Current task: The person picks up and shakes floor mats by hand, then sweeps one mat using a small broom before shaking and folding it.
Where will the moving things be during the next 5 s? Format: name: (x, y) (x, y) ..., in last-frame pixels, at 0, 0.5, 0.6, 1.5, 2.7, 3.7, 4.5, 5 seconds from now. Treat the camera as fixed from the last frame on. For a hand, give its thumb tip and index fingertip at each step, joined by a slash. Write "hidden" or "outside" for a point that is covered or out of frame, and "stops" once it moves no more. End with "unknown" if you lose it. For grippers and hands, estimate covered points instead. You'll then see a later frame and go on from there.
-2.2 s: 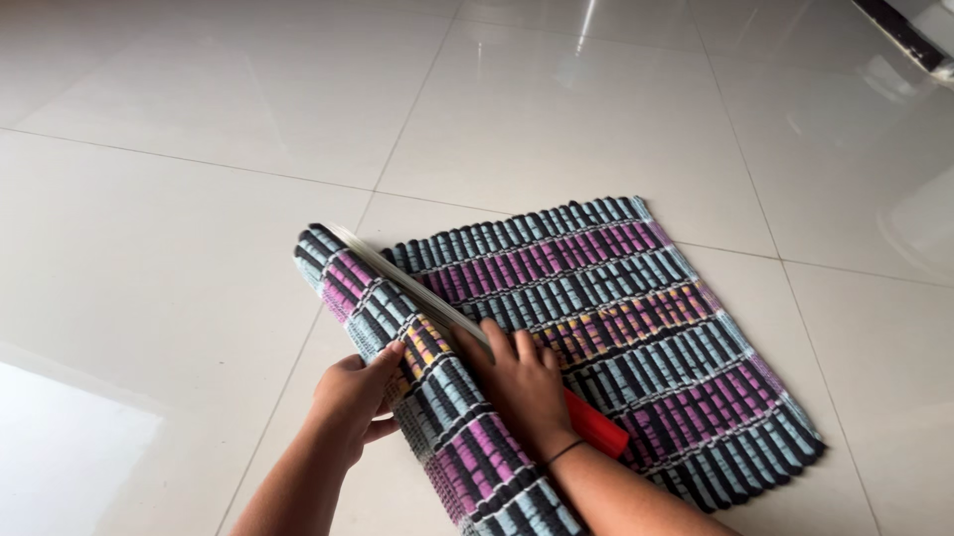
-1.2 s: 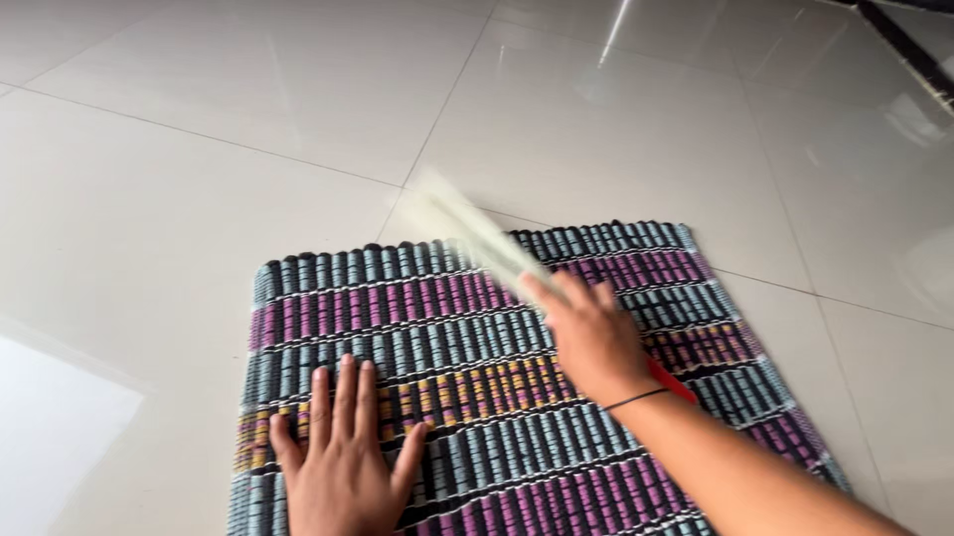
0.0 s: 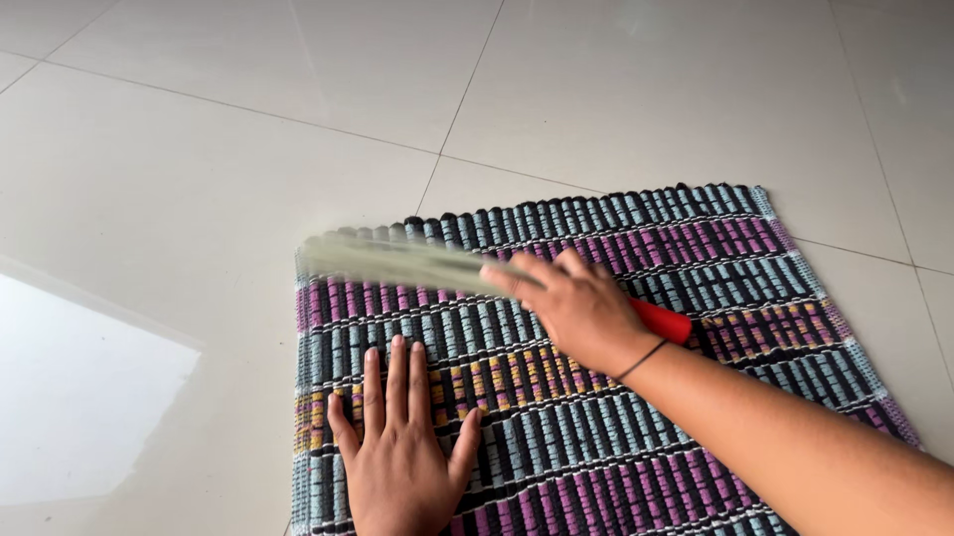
small hand broom with red handle: (492, 280) (489, 321) (497, 328) (522, 395) (677, 296) (614, 266) (604, 252) (588, 266)
left hand: (473, 411)/(407, 348) (475, 304)/(442, 260) (527, 262)/(490, 223) (541, 295)/(513, 256) (433, 331)/(456, 267) (539, 304)/(496, 252) (580, 303)/(560, 252) (576, 304)/(550, 257)
right hand: (534, 296)/(481, 270) (534, 348)/(478, 309) (534, 347)/(473, 313) (579, 406)/(523, 391) (735, 308)/(707, 293) (626, 339)/(653, 260) (611, 282)/(601, 232) (586, 308)/(591, 243)

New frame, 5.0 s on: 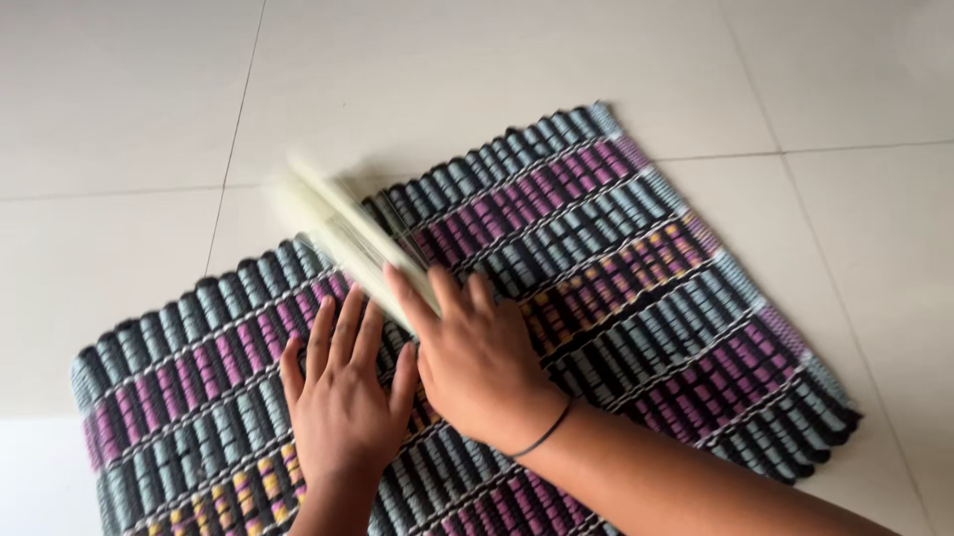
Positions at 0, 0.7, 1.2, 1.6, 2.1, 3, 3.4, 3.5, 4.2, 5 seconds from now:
small hand broom with red handle: (410, 298) (510, 276) (528, 324) (487, 374) (613, 319) (501, 385) (611, 327) (477, 382) (475, 459) (442, 407)
left hand: (410, 347)/(369, 295) (409, 348)/(371, 290) (432, 366)/(372, 299) (498, 424)/(471, 352) (511, 415)/(470, 337) (478, 378)/(411, 326) (471, 454)/(405, 366) (466, 444)/(399, 362) (443, 427)/(385, 360) (460, 431)/(396, 368)
right hand: (425, 348)/(402, 271) (523, 319)/(514, 229) (533, 364)/(524, 285) (500, 443)/(494, 349) (605, 353)/(620, 261) (555, 457)/(512, 370) (592, 371)/(602, 275) (523, 447)/(496, 362) (538, 498)/(487, 425) (489, 468)/(443, 396)

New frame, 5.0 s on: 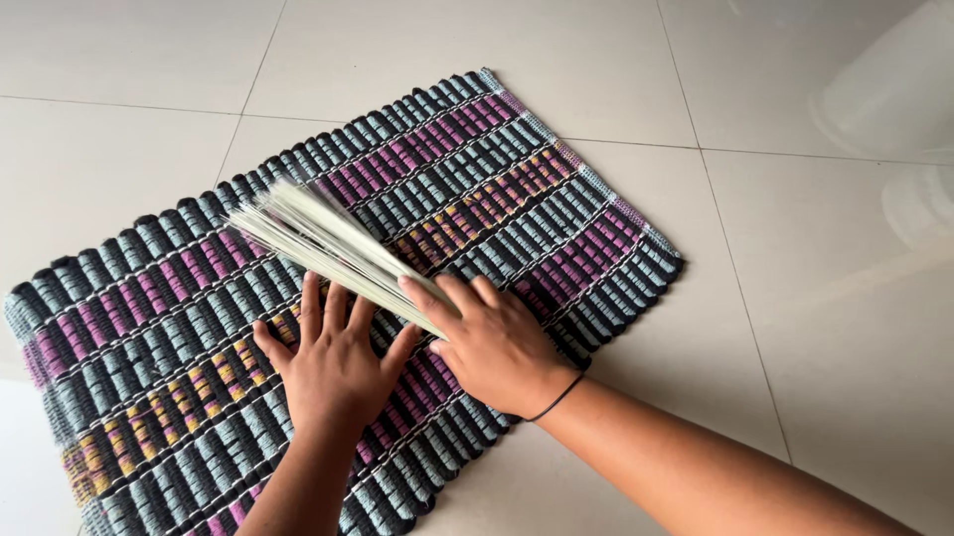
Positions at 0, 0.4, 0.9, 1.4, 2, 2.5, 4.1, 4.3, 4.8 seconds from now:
striped woven floor mat: (346, 295) (346, 295) (346, 295) (346, 295) (346, 295) (352, 296) (173, 35) outside outside
small hand broom with red handle: (402, 295) (429, 234) (338, 300) (299, 361) outside outside stops
left hand: (415, 328)/(368, 279) (345, 375)/(292, 317) (292, 355)/(256, 315) (217, 418)/(152, 378) (332, 420)/(278, 356) (431, 374)/(432, 367) outside unknown
right hand: (435, 350)/(404, 277) (458, 264)/(445, 202) (428, 314)/(386, 272) (411, 352)/(357, 317) outside (503, 406)/(443, 331) outside unknown

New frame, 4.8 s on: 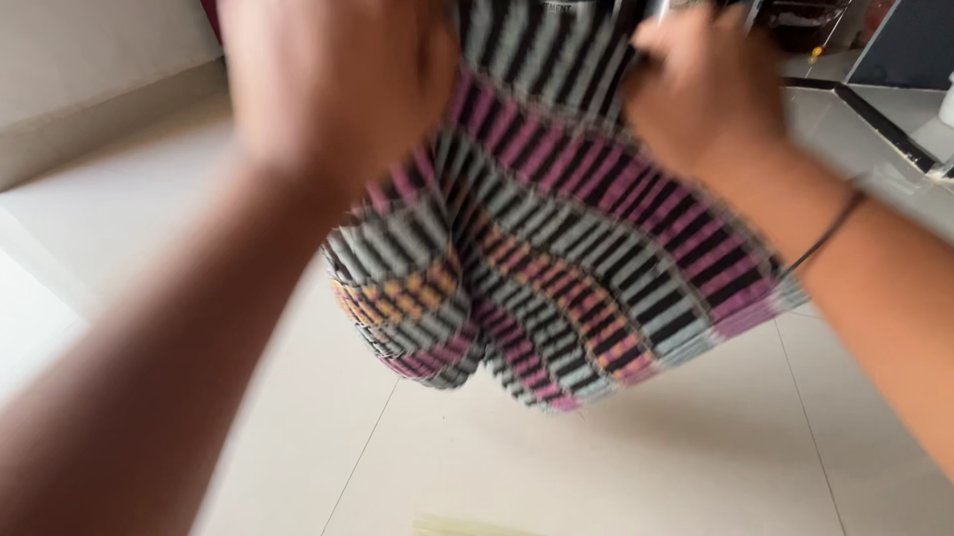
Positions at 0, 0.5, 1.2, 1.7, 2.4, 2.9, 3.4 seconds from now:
striped woven floor mat: (499, 216) (489, 208) (458, 273) (454, 269) (482, 332) (456, 235) (463, 195)
left hand: (420, 37)/(394, 51) (454, 7)/(426, 31) (413, 158)/(397, 169) (389, 162)/(370, 169) (446, 225)/(437, 209) (393, 134)/(367, 117) (392, 118)/(371, 109)
right hand: (638, 99)/(626, 70) (634, 72)/(633, 75) (569, 179)/(546, 188) (566, 161)/(536, 163) (563, 225)/(552, 229) (586, 106)/(554, 117) (644, 60)/(583, 78)

